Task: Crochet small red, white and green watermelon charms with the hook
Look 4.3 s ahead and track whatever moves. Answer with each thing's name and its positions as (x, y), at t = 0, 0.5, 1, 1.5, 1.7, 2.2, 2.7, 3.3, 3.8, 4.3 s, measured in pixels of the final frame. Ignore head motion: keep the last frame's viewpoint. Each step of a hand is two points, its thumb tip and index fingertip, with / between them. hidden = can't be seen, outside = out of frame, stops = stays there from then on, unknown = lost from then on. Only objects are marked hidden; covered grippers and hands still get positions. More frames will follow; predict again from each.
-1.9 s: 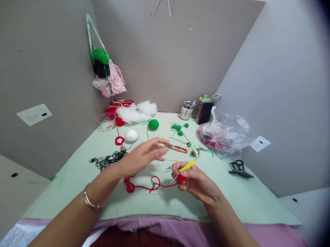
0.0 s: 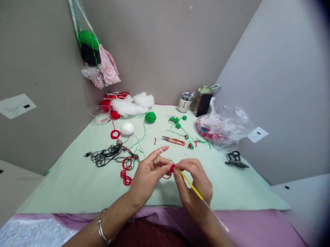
yellow-handled crochet hook: (193, 188) (200, 188) (201, 176) (206, 171) (206, 167) (197, 186) (200, 175) (198, 177) (201, 165) (213, 177)
small red crochet piece: (172, 168) (176, 173) (175, 174) (169, 173) (169, 173) (174, 175) (176, 176) (175, 174) (172, 175) (173, 177)
white yarn strand: (161, 152) (164, 156) (164, 155) (162, 155) (162, 155) (164, 157) (165, 158) stops
left hand: (175, 163)/(169, 146) (178, 172)/(175, 151) (176, 171)/(174, 151) (172, 169)/(173, 151) (173, 169)/(173, 153) (176, 168)/(173, 153) (178, 173)/(175, 155) (177, 170)/(175, 156) (174, 170)/(175, 158) (174, 172)/(175, 159)
right hand: (176, 169)/(173, 168) (178, 174)/(178, 172) (184, 173)/(180, 173) (194, 167)/(185, 168) (195, 165)/(187, 169) (177, 173)/(169, 167) (183, 167)/(177, 167) (177, 168)/(175, 167) (190, 164)/(184, 168) (195, 173)/(187, 175)

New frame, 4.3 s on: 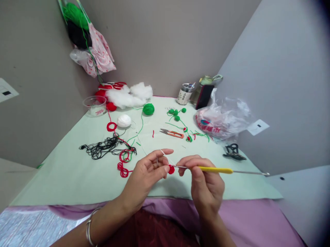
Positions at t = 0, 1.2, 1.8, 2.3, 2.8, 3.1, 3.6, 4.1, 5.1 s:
yellow-handled crochet hook: (214, 169) (215, 168) (217, 184) (217, 182) (215, 170) (211, 163) (215, 171) (209, 198) (214, 167)
right hand: (194, 166)/(186, 168) (196, 165)/(188, 169) (189, 175)/(182, 175) (191, 173)/(184, 174) (194, 166)/(187, 167) (196, 161)/(189, 164) (194, 167)/(187, 169) (182, 179)/(175, 175) (197, 164)/(188, 164)

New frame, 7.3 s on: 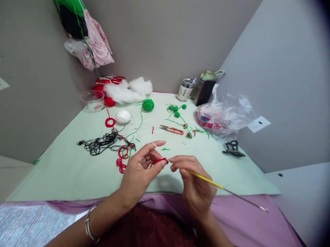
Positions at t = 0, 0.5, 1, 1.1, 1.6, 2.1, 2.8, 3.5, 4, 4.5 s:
yellow-handled crochet hook: (207, 180) (209, 175) (208, 169) (208, 170) (204, 176) (196, 172) (198, 168) (196, 166) (200, 167) (196, 176)
small red crochet piece: (164, 161) (166, 162) (167, 162) (167, 162) (169, 164) (172, 165) (174, 163) (172, 163) (175, 160) (170, 159)
white yarn strand: (155, 146) (157, 147) (157, 147) (157, 147) (159, 149) (162, 148) (159, 146) (152, 142) (152, 144) (156, 147)
left hand: (169, 160)/(165, 143) (171, 162)/(166, 145) (171, 160)/(166, 143) (171, 161)/(167, 144) (174, 164)/(169, 146) (173, 160)/(171, 148) (167, 156)/(168, 144) (160, 142)/(160, 140) (166, 154)/(160, 145) (174, 160)/(167, 144)
right hand: (179, 168)/(171, 169) (185, 166)/(177, 169) (185, 163)/(178, 167) (186, 162)/(180, 166) (181, 166)/(174, 167) (173, 164)/(172, 163) (174, 161)/(174, 161) (174, 160)/(173, 161) (178, 157)/(178, 158) (174, 162)/(172, 160)

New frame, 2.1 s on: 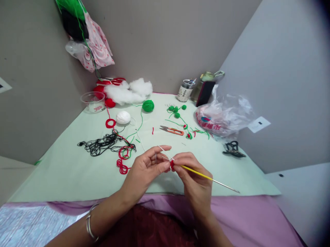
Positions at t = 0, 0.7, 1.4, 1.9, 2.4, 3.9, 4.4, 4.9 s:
yellow-handled crochet hook: (196, 172) (198, 168) (196, 167) (200, 167) (196, 176) (197, 182) (203, 165) (203, 160)
white yarn strand: (162, 149) (159, 147) (152, 143) (152, 145) (156, 147) (164, 152) stops
left hand: (173, 161)/(172, 148) (167, 157)/(168, 144) (160, 143)/(160, 140) (166, 154)/(161, 146) (174, 160)/(167, 145) (172, 159)/(172, 146) (175, 165)/(172, 147) (171, 162)/(172, 149)
right hand: (173, 164)/(172, 164) (174, 162)/(174, 162) (174, 160)/(173, 161) (178, 157)/(178, 159) (174, 162)/(172, 161) (178, 166)/(171, 161) (182, 160)/(177, 160) (191, 159)/(183, 161)

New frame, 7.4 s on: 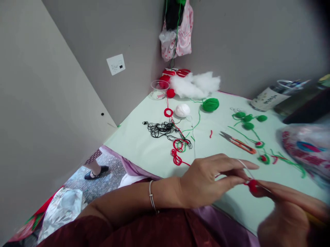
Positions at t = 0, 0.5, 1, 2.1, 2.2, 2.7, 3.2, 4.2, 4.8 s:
small red crochet piece: (255, 187) (254, 181) (263, 188) (265, 192) (266, 191) (260, 193) (259, 188) (258, 188) (259, 192)
white yarn strand: (245, 167) (242, 158) (255, 169) (254, 168) (253, 168) (251, 168) (246, 163) (251, 166) (251, 167)
left hand: (255, 182)/(263, 169) (267, 187)/(256, 159) (283, 194)/(267, 169) (278, 196)/(271, 173) (276, 194)/(270, 172) (269, 190)/(268, 176) (276, 194)/(263, 169) (272, 186)/(266, 172) (272, 190)/(267, 175)

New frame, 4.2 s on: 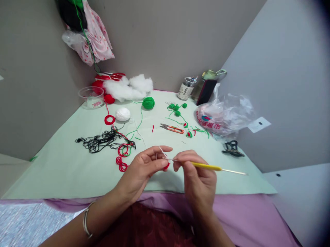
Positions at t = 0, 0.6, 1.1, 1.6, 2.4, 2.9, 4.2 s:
yellow-handled crochet hook: (206, 166) (209, 162) (188, 203) (202, 178) (206, 164) (203, 157) (209, 183)
small red crochet piece: (167, 165) (167, 168) (170, 165) (173, 168) (171, 166) (167, 169) (167, 164)
left hand: (171, 160)/(172, 150) (172, 163)/(172, 152) (176, 166)/(174, 150) (176, 165)/(174, 148) (175, 165)/(174, 150) (173, 165)/(176, 151) (171, 161)/(172, 149)
right hand: (185, 160)/(177, 160) (193, 161)/(183, 164) (174, 175)/(166, 167) (181, 166)/(174, 163) (186, 160)/(179, 160) (193, 156)/(185, 162) (183, 170)/(174, 165)

